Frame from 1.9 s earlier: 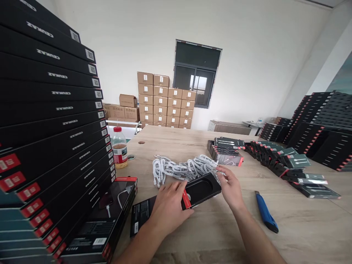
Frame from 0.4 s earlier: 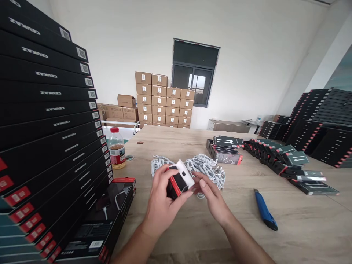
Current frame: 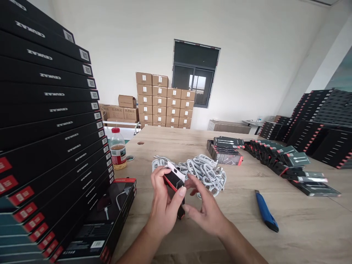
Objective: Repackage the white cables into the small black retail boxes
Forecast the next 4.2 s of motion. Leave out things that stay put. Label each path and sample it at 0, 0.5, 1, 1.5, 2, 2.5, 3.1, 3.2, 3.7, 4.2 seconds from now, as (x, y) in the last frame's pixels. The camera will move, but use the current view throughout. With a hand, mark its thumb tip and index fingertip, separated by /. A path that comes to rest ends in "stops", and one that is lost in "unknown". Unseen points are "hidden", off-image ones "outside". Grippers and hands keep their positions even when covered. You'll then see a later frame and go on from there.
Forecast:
small black retail box with red top: (175, 189) (187, 190) (188, 199) (189, 195) (190, 197) (191, 201) stops
left hand: (179, 184)/(171, 171) (180, 184)/(175, 167) (180, 187)/(182, 181) (182, 188)/(177, 174) (182, 190)/(180, 183) (183, 190)/(191, 184) (184, 191)/(194, 187) (183, 190)/(193, 186) (179, 188)/(189, 186) (183, 191)/(190, 185)
right hand: (185, 204)/(189, 174) (198, 190)/(203, 171) (200, 190)/(199, 176) (203, 189)/(201, 179) (204, 190)/(209, 182) (205, 189)/(200, 182) (207, 191)/(199, 185) stops

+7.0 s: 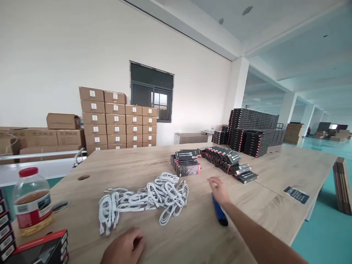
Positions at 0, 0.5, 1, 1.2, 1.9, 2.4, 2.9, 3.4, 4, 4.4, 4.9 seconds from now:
small black retail box with red top: (242, 169) (242, 169) (244, 170) (243, 177) (230, 180) (152, 254) (117, 246) (112, 240) (104, 238) (103, 238) (108, 239)
blue utility knife: (219, 210) (219, 210) (219, 210) (219, 210) (219, 210) (217, 209) (215, 207) (152, 217) (149, 238) (149, 238) (145, 237)
right hand: (208, 180)/(204, 180) (241, 181)/(240, 178) (239, 180)/(238, 179) (240, 184)/(236, 183) (241, 167)/(242, 169) (177, 194)/(179, 197) (213, 210)/(216, 211) (150, 221)/(148, 206) (152, 243)/(143, 232) (151, 243)/(142, 233) (148, 242)/(141, 231)

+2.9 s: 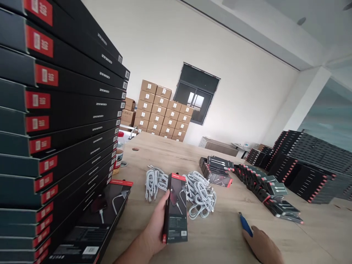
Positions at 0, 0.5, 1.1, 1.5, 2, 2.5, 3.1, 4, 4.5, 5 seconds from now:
small black retail box with red top: (177, 208) (172, 201) (168, 196) (168, 196) (171, 199) (177, 215) (179, 210) (174, 195) (192, 226) (181, 209)
blue utility knife: (246, 227) (189, 201) (183, 216) (184, 217) (181, 214) (189, 209) (199, 199) (183, 219) (200, 201) (197, 200)
left hand: (171, 190)/(184, 201) (162, 187)/(174, 191) (157, 185)/(171, 188) (157, 186)/(170, 188) (162, 186)/(175, 191) (171, 191)/(181, 213) (169, 190)/(184, 205) (172, 190)/(175, 189) (190, 207)/(192, 205) (172, 191)/(179, 198)
right hand: (244, 227)/(247, 230) (190, 203)/(189, 190) (188, 221)/(183, 209) (187, 221)/(183, 209) (186, 219)/(182, 207) (190, 213)/(188, 201) (197, 203)/(198, 195) (182, 218)/(180, 214) (197, 198)/(197, 197) (197, 205)/(197, 200)

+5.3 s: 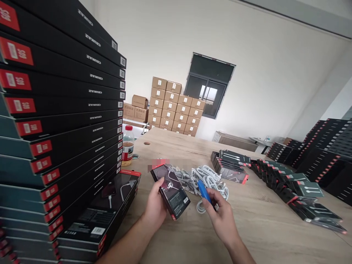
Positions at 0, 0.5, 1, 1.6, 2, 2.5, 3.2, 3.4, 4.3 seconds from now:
small black retail box with red top: (171, 191) (175, 196) (177, 198) (176, 201) (174, 203) (177, 209) (171, 204) (171, 204) (167, 202)
blue utility knife: (204, 192) (206, 216) (205, 214) (209, 214) (208, 217) (210, 220) (187, 210) (184, 208) (176, 231)
left hand: (165, 178)/(173, 179) (178, 187)/(181, 187) (182, 189)/(185, 189) (182, 185)/(184, 189) (180, 183)/(184, 187) (187, 194)/(188, 192) (175, 182)/(179, 192) (174, 180)/(177, 191) (170, 179)/(171, 192)
right hand: (203, 197)/(202, 192) (206, 207)/(199, 213) (211, 226)/(204, 215) (209, 218)/(205, 214) (210, 225)/(204, 215) (212, 226)/(208, 217) (193, 214)/(190, 217) (191, 212)/(186, 212) (183, 237)/(180, 243)

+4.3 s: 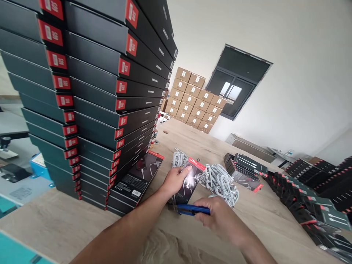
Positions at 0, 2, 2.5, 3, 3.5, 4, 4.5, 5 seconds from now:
small black retail box with red top: (186, 185) (186, 177) (185, 177) (194, 181) (205, 185) (209, 181) stops
blue utility knife: (193, 210) hidden (278, 262) stops
clear plastic wrap: hidden (187, 182) (191, 202) (196, 205) (202, 207) (204, 202) (208, 190) (207, 205)
left hand: (193, 167)/(190, 178) (178, 156)/(186, 165) (176, 158)/(185, 165) unknown

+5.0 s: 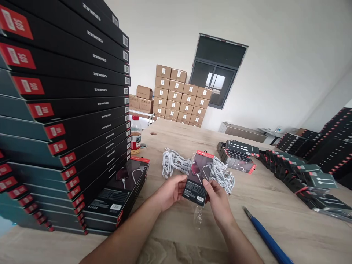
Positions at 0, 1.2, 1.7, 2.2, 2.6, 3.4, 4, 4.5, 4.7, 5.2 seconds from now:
small black retail box with red top: (199, 178) (199, 214) (200, 208) (196, 184) (187, 172) (188, 178) (181, 179) (178, 181) stops
left hand: (190, 176)/(192, 183) (199, 215)/(202, 209) (203, 202)/(202, 196) (198, 175)/(199, 181) (185, 167)/(185, 172) (193, 185)/(189, 161) (191, 189)/(198, 170) (189, 194)/(205, 178) (188, 197)/(207, 182) (188, 199)/(206, 187)

